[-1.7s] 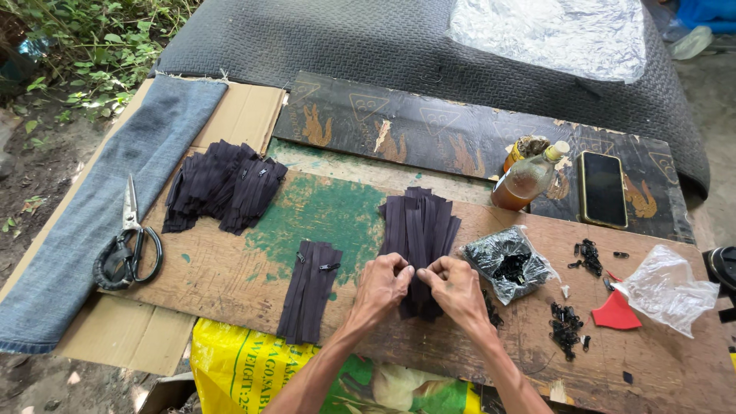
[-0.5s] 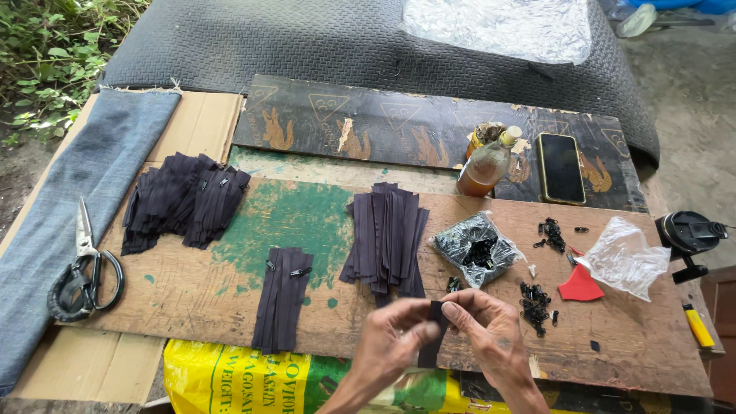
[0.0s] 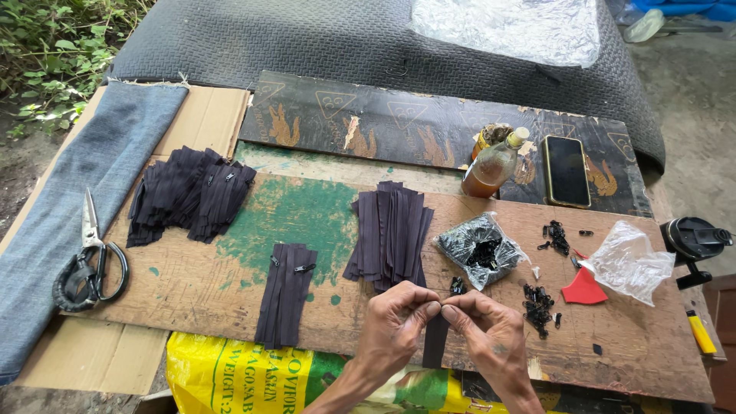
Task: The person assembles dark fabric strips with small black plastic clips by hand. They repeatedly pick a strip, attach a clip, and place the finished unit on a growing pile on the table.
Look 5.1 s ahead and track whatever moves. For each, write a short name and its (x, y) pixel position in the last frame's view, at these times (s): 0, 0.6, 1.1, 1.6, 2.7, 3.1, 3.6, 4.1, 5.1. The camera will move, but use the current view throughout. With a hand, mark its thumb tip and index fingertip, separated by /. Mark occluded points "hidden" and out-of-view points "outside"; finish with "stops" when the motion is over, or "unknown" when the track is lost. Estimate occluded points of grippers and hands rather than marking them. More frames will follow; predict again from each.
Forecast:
dark zipper strip: (436, 336) (433, 336) (411, 335) (411, 336) (428, 336) (428, 343) (428, 341) (419, 333) (426, 342)
small black zipper slider: hidden hidden hidden hidden (445, 308) (441, 313) (439, 312) (430, 302) (433, 312)
left hand: (437, 307)/(439, 302) (443, 321)/(439, 316) (421, 311)/(418, 308) (421, 312)/(419, 311) (428, 309)/(435, 313) (433, 315)/(438, 320) (433, 316)/(435, 321) (424, 302)/(428, 306) (427, 318)/(430, 323)
right hand: (446, 312)/(444, 307) (455, 301)/(448, 297) (467, 292)/(463, 289) (460, 274)/(459, 275) (456, 311)/(451, 301) (452, 312)/(448, 303) (445, 315)/(440, 306) (438, 309)/(435, 286) (442, 328)/(442, 291)

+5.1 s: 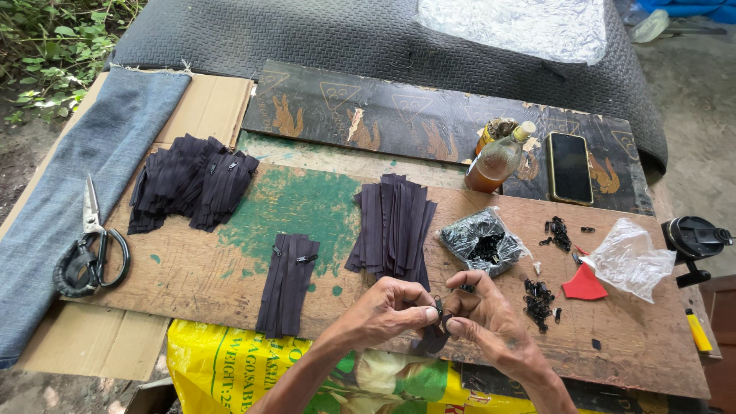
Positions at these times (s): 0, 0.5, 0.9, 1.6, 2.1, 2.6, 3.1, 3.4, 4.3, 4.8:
left hand: (433, 313)/(436, 318) (434, 315)/(433, 318) (432, 316)/(432, 321) (437, 319)/(437, 318) (434, 313)/(441, 311) (435, 310)/(439, 314) (435, 307)/(440, 311) (435, 308)/(440, 310) (438, 307)/(441, 308) (441, 305)/(445, 305)
right hand: (449, 324)/(449, 287) (444, 324)/(439, 290) (446, 330)/(444, 286) (446, 326)/(442, 318) (450, 323)/(448, 304) (451, 323)/(446, 303) (450, 321)/(450, 296) (451, 321)/(449, 301) (453, 316)/(452, 303) (457, 310)/(461, 296)

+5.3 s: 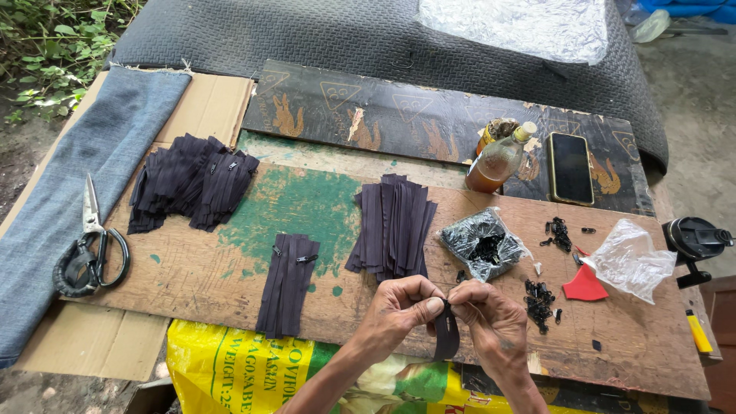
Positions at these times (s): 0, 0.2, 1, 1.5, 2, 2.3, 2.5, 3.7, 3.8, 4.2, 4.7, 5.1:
dark zipper strip: (446, 331) (444, 331) (432, 323) (430, 325) (426, 311) (422, 318) (421, 320) (301, 282) stops
dark zipper strip: hidden hidden hidden hidden hidden hidden hidden hidden hidden (417, 256) (427, 291) (422, 304)
small black zipper slider: (447, 302) (445, 302) (439, 293) (439, 293) (432, 300) (426, 299) (425, 300) (305, 254) stops
left hand: (440, 303)/(443, 305) (440, 305)/(443, 305) (433, 292)/(437, 294) (434, 290)/(430, 293) (424, 274)/(426, 284) (416, 272)/(420, 282) (416, 272)/(419, 283) (418, 264)/(408, 254) (421, 263)/(408, 256) (409, 254)/(406, 245) (417, 303)/(418, 293) (429, 298)/(426, 301)
right hand: (454, 308)/(454, 301) (454, 307)/(453, 302) (435, 316)/(440, 298) (441, 304)/(440, 288) (438, 302)/(436, 301) (432, 298)/(427, 299) (431, 299)/(428, 301) (426, 292)/(418, 277) (429, 294)/(420, 276) (431, 287)/(424, 272) (435, 300)/(432, 296) (452, 287)/(443, 279)

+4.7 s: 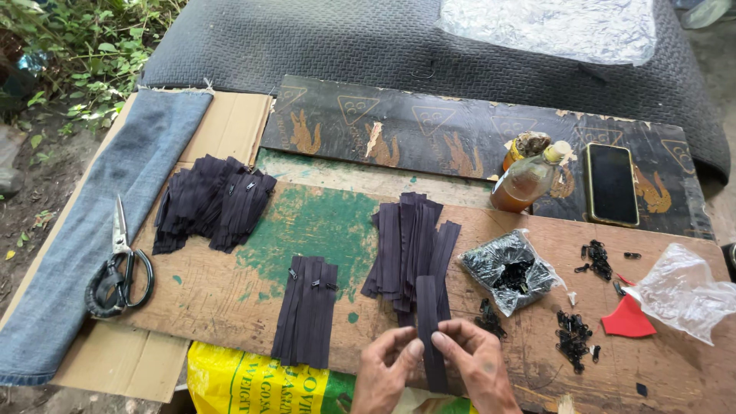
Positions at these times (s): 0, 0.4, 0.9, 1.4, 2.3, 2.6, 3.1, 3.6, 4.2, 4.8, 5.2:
dark zipper strip: (430, 331) (423, 350) (435, 361) (438, 351) (408, 358) (405, 358) (413, 361) (425, 369) (422, 375) (420, 362) (421, 370)
small black zipper slider: hidden hidden hidden hidden hidden hidden (453, 326) (445, 327) (438, 335) (429, 323) (427, 330)
left hand: (419, 347)/(420, 334) (430, 344)/(429, 347) (434, 326)/(433, 318) (437, 317)/(437, 317) (417, 329)/(418, 327) (417, 329)/(417, 329) (424, 330)/(427, 328) (431, 336)/(437, 340) (431, 339)/(433, 348) (423, 326)/(429, 332) (421, 336)/(425, 340)
right hand: (440, 340)/(436, 335) (456, 330)/(447, 320) (446, 326)/(443, 319) (461, 308)/(456, 306) (470, 322)/(468, 315) (475, 317)/(471, 315) (462, 334)/(456, 322) (458, 333)/(451, 321) (446, 343)/(441, 332) (453, 330)/(446, 308) (442, 346)/(445, 312)

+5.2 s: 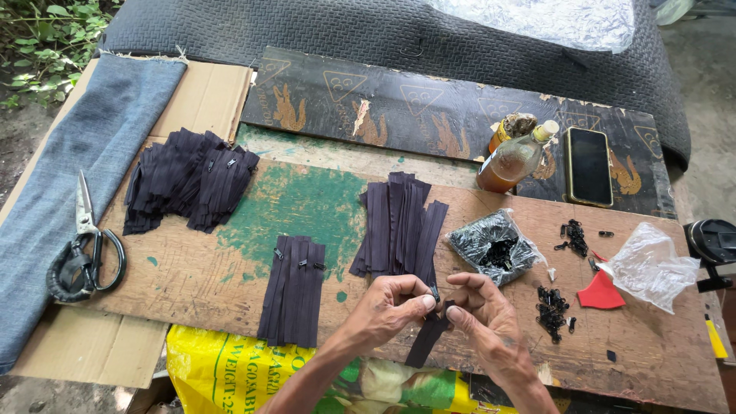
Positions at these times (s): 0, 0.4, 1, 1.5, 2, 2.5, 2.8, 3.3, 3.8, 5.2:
dark zipper strip: (429, 334) (428, 341) (428, 344) (429, 343) (432, 341) (428, 338) (429, 338) (441, 338) (445, 329) (435, 320)
small black zipper slider: (436, 296) (439, 310) (439, 311) (441, 315) (443, 312) (443, 311) (443, 311) (447, 309) (450, 305) (441, 288)
left hand: (430, 301)/(433, 306) (433, 314)/(434, 317) (435, 319)/(435, 322) (434, 316)/(435, 319) (436, 315)/(440, 315) (435, 315)/(441, 315) (435, 315)/(440, 315) (440, 312)/(443, 311) (443, 307)/(444, 307) (434, 287)/(439, 289)
right hand: (450, 311)/(452, 280) (450, 330)/(450, 287) (450, 331)/(444, 297) (449, 328)/(445, 309) (449, 325)/(447, 303) (451, 324)/(448, 305) (450, 323)/(447, 306) (458, 318)/(454, 304) (457, 309)/(462, 281) (438, 309)/(445, 290)

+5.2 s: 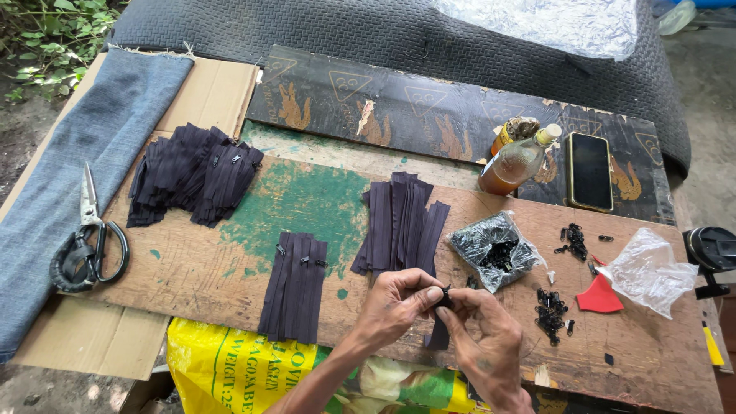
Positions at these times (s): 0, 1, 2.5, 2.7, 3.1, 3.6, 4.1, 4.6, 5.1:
dark zipper strip: (439, 324) (431, 317) (313, 288) stops
dark zipper strip: hidden hidden (441, 324) (443, 326) (438, 333) (439, 334) (443, 338) (421, 323) (428, 331)
small black zipper slider: (446, 292) (439, 294) (318, 255) stops
left hand: (439, 292)/(443, 293) (427, 284)/(435, 270) (439, 323)/(446, 314) (443, 323)/(447, 310) (443, 302)/(444, 298) (445, 299)/(442, 301) (448, 318)/(448, 310) (429, 299)/(430, 299) (437, 307)/(430, 312)
right hand: (442, 314)/(449, 295) (444, 296)/(442, 295) (476, 300)/(467, 286) (458, 304)/(459, 288) (452, 310)/(449, 300) (454, 309)/(451, 305) (463, 294)/(457, 292) (490, 293)/(487, 288) (489, 284)/(475, 275)

